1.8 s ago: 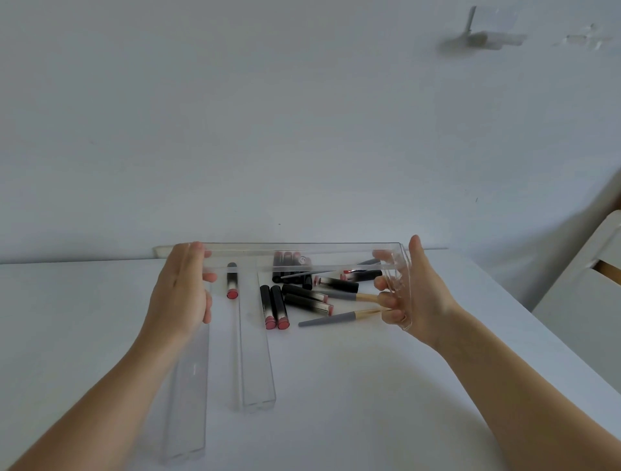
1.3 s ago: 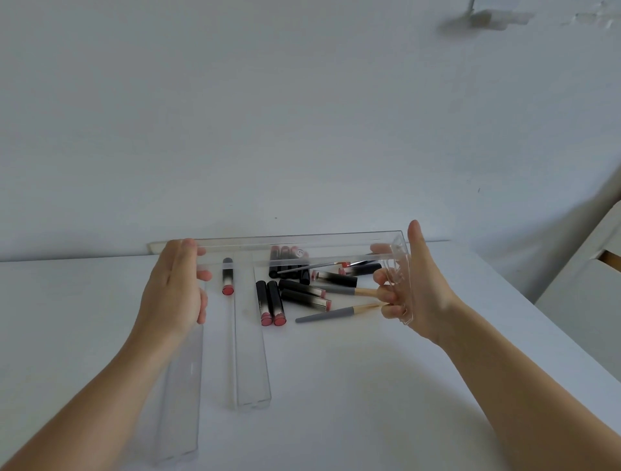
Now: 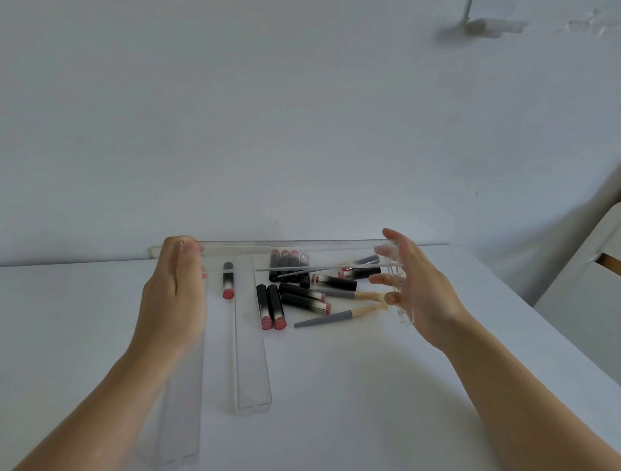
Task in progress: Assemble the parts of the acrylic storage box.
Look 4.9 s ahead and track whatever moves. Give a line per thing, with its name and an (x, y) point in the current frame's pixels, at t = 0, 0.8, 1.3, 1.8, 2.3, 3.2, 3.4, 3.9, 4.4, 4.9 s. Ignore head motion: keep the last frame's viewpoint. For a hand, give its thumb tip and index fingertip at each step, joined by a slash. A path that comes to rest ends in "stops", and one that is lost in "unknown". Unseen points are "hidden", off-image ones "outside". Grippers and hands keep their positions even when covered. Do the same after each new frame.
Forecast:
clear acrylic shelf tray: (296, 255) (318, 258) (370, 288) (350, 297) (339, 289) (337, 293) (335, 292) (383, 281) (388, 285) (391, 286)
clear acrylic side panel: (401, 286) (423, 296) (484, 322) (460, 328) (450, 328) (452, 329) (451, 327) (453, 326) (450, 323) (447, 326)
clear acrylic side panel: hidden (200, 339) (293, 418) (262, 411) (253, 376) stops
clear acrylic shelf tray: (250, 340) (250, 340) (250, 340) (250, 340) (214, 349) (234, 276) (254, 245) (370, 307) (351, 310) (343, 310)
clear acrylic shelf tray: (184, 379) (184, 379) (184, 379) (184, 379) (184, 379) (152, 376) (161, 351) stops
left hand: (183, 249)/(204, 256) (217, 247)/(227, 269) (283, 287)/(279, 309) (265, 291)/(270, 305) (252, 279)/(234, 283) (245, 242)/(245, 237) (271, 207)/(280, 194) (386, 303)/(393, 272) (385, 323)/(391, 293) (368, 317)/(377, 301)
right hand: (399, 239)/(381, 232) (416, 245)/(399, 241) (461, 279)/(450, 282) (428, 286)/(425, 273) (429, 271)/(419, 271) (429, 277)/(415, 275) (427, 278)/(414, 276) (451, 262)/(419, 279) (451, 264)/(419, 280) (445, 265)/(416, 282)

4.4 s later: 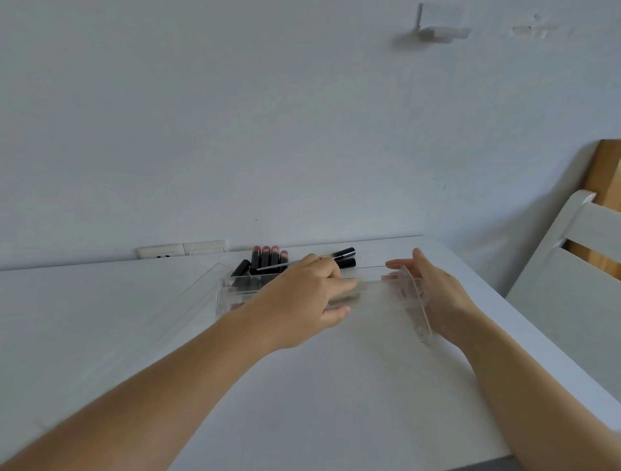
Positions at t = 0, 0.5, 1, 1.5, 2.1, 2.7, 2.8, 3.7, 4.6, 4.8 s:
clear acrylic shelf tray: (359, 273) (361, 273) (335, 273) (329, 271) (324, 271) (311, 270) (311, 270) (295, 275) (296, 282) (293, 285)
clear acrylic side panel: (415, 305) (411, 307) (410, 309) (405, 305) (405, 306) (406, 305) (406, 306) (399, 309) stops
clear acrylic side panel: (220, 301) (220, 301) (220, 301) (220, 301) (220, 301) (198, 301) (198, 301) (193, 318) (191, 328) (188, 336)
clear acrylic shelf tray: (315, 291) (310, 291) (307, 288) (300, 288) (298, 283) (287, 287) (289, 287) (284, 297) (286, 311) (284, 316)
left hand: (350, 304)/(357, 278) (335, 300)/(344, 285) (329, 304)/(338, 296) (325, 305)/(333, 296) (323, 295)/(324, 295) (213, 271)/(220, 258) (212, 277)/(223, 262) (205, 301)/(211, 279) (198, 312)/(218, 284) (196, 315)/(212, 293)
right hand: (415, 251)/(387, 267) (407, 251)/(384, 269) (391, 263)/(383, 274) (377, 289)/(381, 268) (384, 278)/(380, 268) (383, 278)/(380, 269) (383, 276)/(380, 267) (388, 284)/(377, 263) (391, 300)/(377, 267) (388, 294)/(377, 267)

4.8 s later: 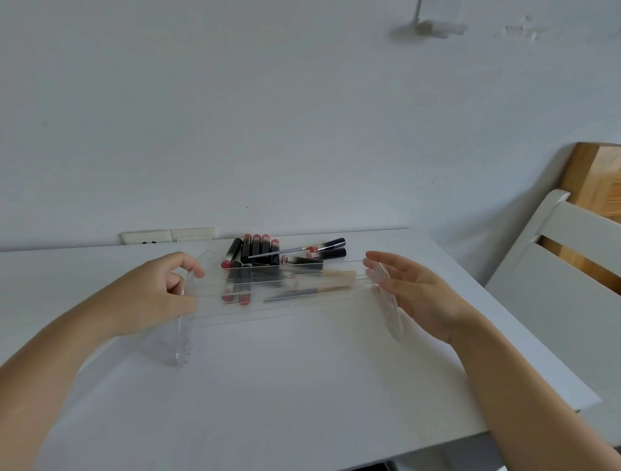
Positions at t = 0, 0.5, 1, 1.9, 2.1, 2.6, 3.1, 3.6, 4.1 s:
clear acrylic shelf tray: (286, 273) (290, 274) (285, 278) (282, 280) (281, 282) (280, 281) (281, 281) (285, 281) (284, 286)
clear acrylic side panel: (387, 301) (392, 304) (389, 312) (392, 319) (393, 317) (393, 317) (393, 319) stops
clear acrylic side panel: (184, 320) (186, 325) (168, 333) (164, 341) (164, 341) (164, 341) (164, 341) (165, 331) (175, 326)
clear acrylic shelf tray: (286, 300) (289, 302) (287, 303) (286, 306) (283, 308) (302, 306) (302, 306) (285, 308) (287, 314)
clear acrylic shelf tray: (121, 350) (121, 350) (115, 345) (108, 340) (150, 275) (292, 350) (292, 353) (287, 346) (287, 350)
left hand: (187, 301)/(203, 279) (190, 305)/(201, 282) (185, 309)/(199, 273) (151, 312)/(143, 300) (173, 266)/(172, 240) (297, 339)/(305, 299) (292, 364)/(300, 311) (208, 317)/(200, 282) (183, 332)/(184, 301)
right hand: (379, 283)/(369, 256) (377, 292)/(372, 251) (382, 297)/(367, 259) (370, 279)/(363, 256) (387, 258)/(363, 258) (398, 252)/(365, 259) (384, 266)/(365, 257) (361, 313)/(370, 254) (390, 340)/(375, 264)

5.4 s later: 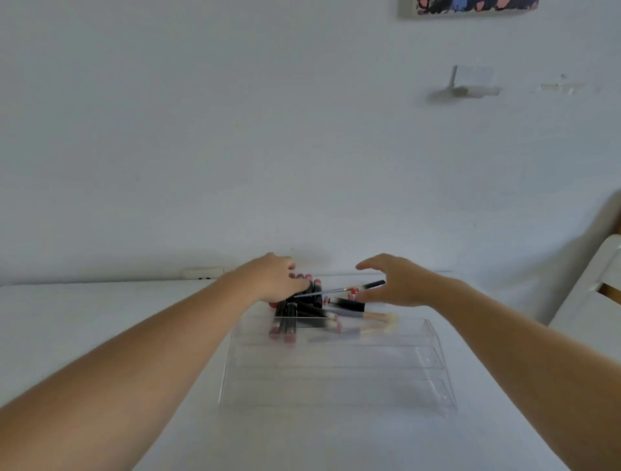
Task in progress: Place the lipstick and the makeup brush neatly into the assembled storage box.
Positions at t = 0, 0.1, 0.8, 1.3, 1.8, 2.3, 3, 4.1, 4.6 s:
black lipstick with red end: hidden hidden hidden (289, 274) (296, 293) (300, 319) hidden (260, 330) hidden
black lipstick with red end: hidden hidden hidden hidden hidden (315, 321) (314, 335) (314, 333) (320, 335)
black lipstick with red end: hidden hidden hidden hidden (291, 300) (302, 331) (300, 332) (304, 391) (293, 361)
black lipstick with red end: (344, 304) (344, 304) (345, 305) (347, 299) (343, 302) (346, 322) (349, 337) (355, 340) (359, 340)
black lipstick with red end: (369, 286) (369, 286) (358, 293) (364, 294) (366, 301) (370, 318) (370, 328) hidden hidden
black lipstick with red end: hidden hidden (363, 297) (370, 296) (379, 304) (385, 325) (387, 335) (385, 366) (377, 371)
left hand: (309, 277)/(291, 268) (313, 273)/(286, 266) (307, 287)/(288, 283) (291, 291)/(286, 287) (302, 303)/(318, 292) (308, 330)/(329, 310) (314, 342)/(327, 297) (290, 378)/(326, 346) (311, 367)/(307, 293)
right hand: (355, 295)/(355, 266) (346, 297)/(349, 268) (351, 311)/(347, 290) (352, 308)/(362, 305) (355, 313)/(371, 316) (360, 330)/(371, 328) (359, 338)/(365, 333) (352, 371)/(339, 320) (350, 374)/(341, 323)

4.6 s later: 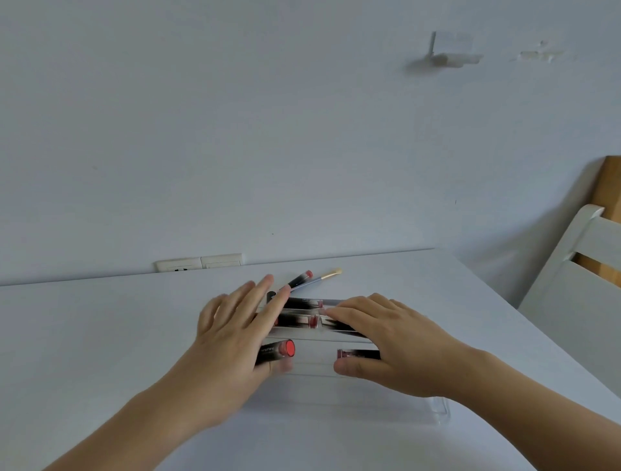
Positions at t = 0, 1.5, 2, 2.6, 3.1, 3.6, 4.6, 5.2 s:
black lipstick with red end: (274, 352) (312, 342) stops
black lipstick with red end: (298, 281) (298, 281) (298, 281) (298, 281) (298, 281) (298, 281) (326, 352) (314, 384)
pair of black lipsticks with red ends: hidden (258, 301) (250, 309) (269, 338) (270, 381) (251, 384) stops
pair of black lipsticks with red ends: (301, 304) (293, 303) (299, 283) (387, 322) (384, 358) (379, 379) (372, 362) (372, 362)
left hand: (292, 356)/(286, 281) (268, 294)/(275, 296) (258, 307)/(236, 308) (278, 338)/(244, 339) (287, 381)/(247, 363) (274, 334)/(270, 315) (321, 364)/(326, 351) (289, 299)/(290, 289)
right hand: (334, 360)/(323, 309) (295, 312)/(297, 301) (301, 289)/(307, 291) (389, 334)/(392, 329) (382, 373)/(388, 347) (373, 400)/(393, 368) (367, 330)/(362, 295) (360, 277)/(355, 273)

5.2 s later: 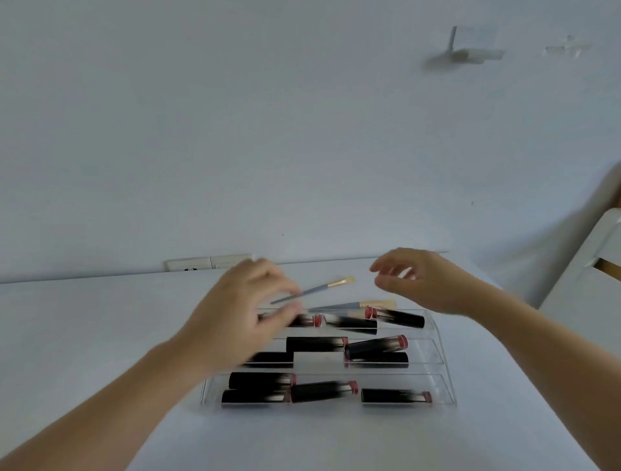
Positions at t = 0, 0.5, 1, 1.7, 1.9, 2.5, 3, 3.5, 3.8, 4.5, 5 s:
black lipstick with red end: (258, 331) (258, 331) (258, 331) (258, 331) (258, 331) (252, 328) (207, 309) (205, 303) stops
black lipstick with red end: (301, 320) (301, 320) (301, 320) (301, 320) (301, 320) (301, 320) (301, 320) (263, 323) (262, 323) (255, 293) (273, 270)
thin gray makeup brush: (314, 289) (316, 292) (358, 289) (356, 375) (348, 376) stops
pair of gray makeup brushes: (351, 307) (349, 306) (377, 270) (362, 316) (360, 314) (361, 314) (369, 319) stops
left hand: (301, 304)/(301, 293) (305, 290)/(301, 290) (332, 290)/(331, 295) (331, 368)/(331, 368) (326, 347)/(325, 351) (282, 325)/(285, 311) (229, 298)/(228, 282) (240, 312)/(238, 295) (245, 312)/(238, 302) (245, 310)/(233, 271) (232, 308)/(230, 266)
right hand: (374, 282)/(368, 277) (355, 305)/(355, 305) (382, 277)/(387, 285) (382, 322)/(371, 309) (388, 316)/(373, 301) (373, 306)/(356, 290) (302, 321)/(285, 303) (290, 319)/(279, 314) (271, 324)/(244, 318) (265, 284)/(276, 271) (287, 260)/(300, 264)

